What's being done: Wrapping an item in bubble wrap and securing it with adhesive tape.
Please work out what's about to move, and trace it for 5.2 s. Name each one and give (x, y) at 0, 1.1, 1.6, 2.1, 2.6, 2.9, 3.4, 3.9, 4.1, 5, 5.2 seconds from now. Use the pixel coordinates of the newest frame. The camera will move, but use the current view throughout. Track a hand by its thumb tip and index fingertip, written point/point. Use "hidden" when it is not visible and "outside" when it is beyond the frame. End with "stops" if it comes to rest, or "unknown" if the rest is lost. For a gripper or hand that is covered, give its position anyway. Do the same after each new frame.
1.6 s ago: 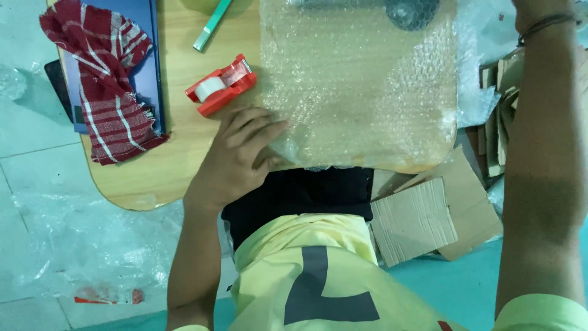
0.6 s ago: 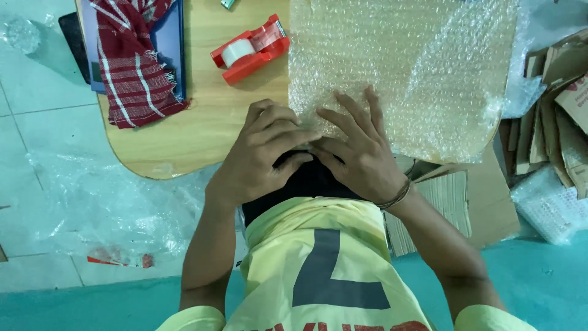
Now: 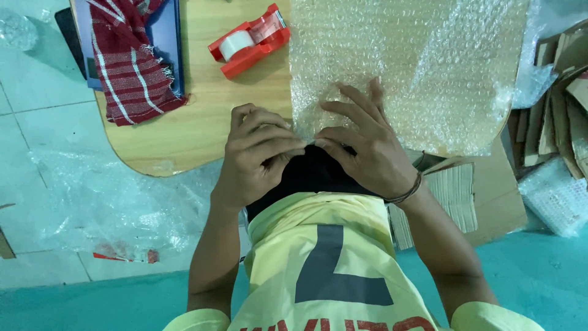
clear bubble wrap sheet: (408, 70) (404, 74) (405, 74) (399, 74) (397, 74) (395, 76) (397, 70) (373, 79) (376, 85) (386, 76) (417, 84)
small scrap of clear tape: (309, 143) (296, 145) (294, 146) (293, 146) (291, 146) (305, 168) (230, 158) hidden hidden hidden hidden
left hand: (300, 150)/(305, 146) (290, 150)/(295, 150) (302, 148)/(291, 145) (290, 145)/(288, 140) (290, 152)/(293, 149) (296, 171)/(296, 174) (227, 160)/(216, 156) (460, 141)/(469, 132) (465, 122)/(478, 114) (488, 112)/(502, 111) (471, 105)/(477, 98)
right hand: (319, 144)/(321, 139) (312, 142)/(314, 131) (311, 138)/(314, 130) (288, 119)/(313, 101) (286, 119)/(314, 103) (283, 115)/(312, 102) (286, 134)/(307, 106) (283, 146)/(289, 108) (282, 146)/(288, 107) (288, 167)/(280, 126) (316, 181)/(334, 159)

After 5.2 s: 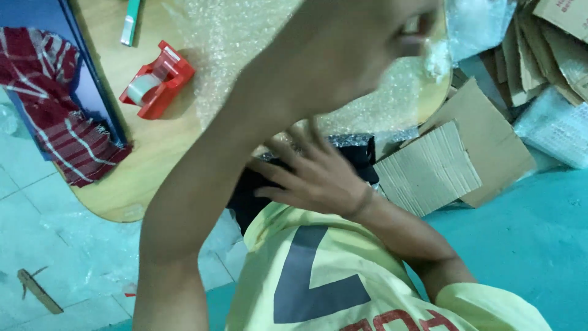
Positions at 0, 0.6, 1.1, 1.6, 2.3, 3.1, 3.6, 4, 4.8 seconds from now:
clear bubble wrap sheet: (308, 60) (293, 59) (292, 61) (291, 59) (290, 56) (289, 57) (290, 57) (290, 58) (287, 61)
left hand: (381, 62)/(379, 54) (295, 142)/(297, 130) (292, 142)/(296, 130) (292, 140)/(293, 125) (291, 130)/(293, 111) (298, 130)/(295, 109) (300, 128)/(294, 109) stops
right hand: (252, 187)/(262, 161) (315, 144)/(312, 131) (317, 138)/(312, 136) (315, 133)/(313, 131) (322, 133)/(312, 127) (316, 125)/(314, 122) (324, 122)/(319, 122) (324, 125)/(321, 124) (338, 134)/(336, 140)

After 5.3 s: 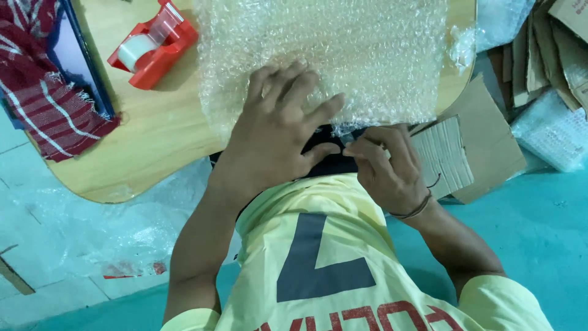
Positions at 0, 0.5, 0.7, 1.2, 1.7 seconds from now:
left hand: (330, 145)/(339, 99) (322, 121)/(336, 103) (328, 121)/(342, 98) (331, 127)/(344, 98) (321, 132)/(339, 100)
right hand: (358, 143)/(352, 144) (351, 154)/(361, 149) (376, 150)/(362, 141) (378, 131)/(357, 129) (353, 145)/(350, 135)

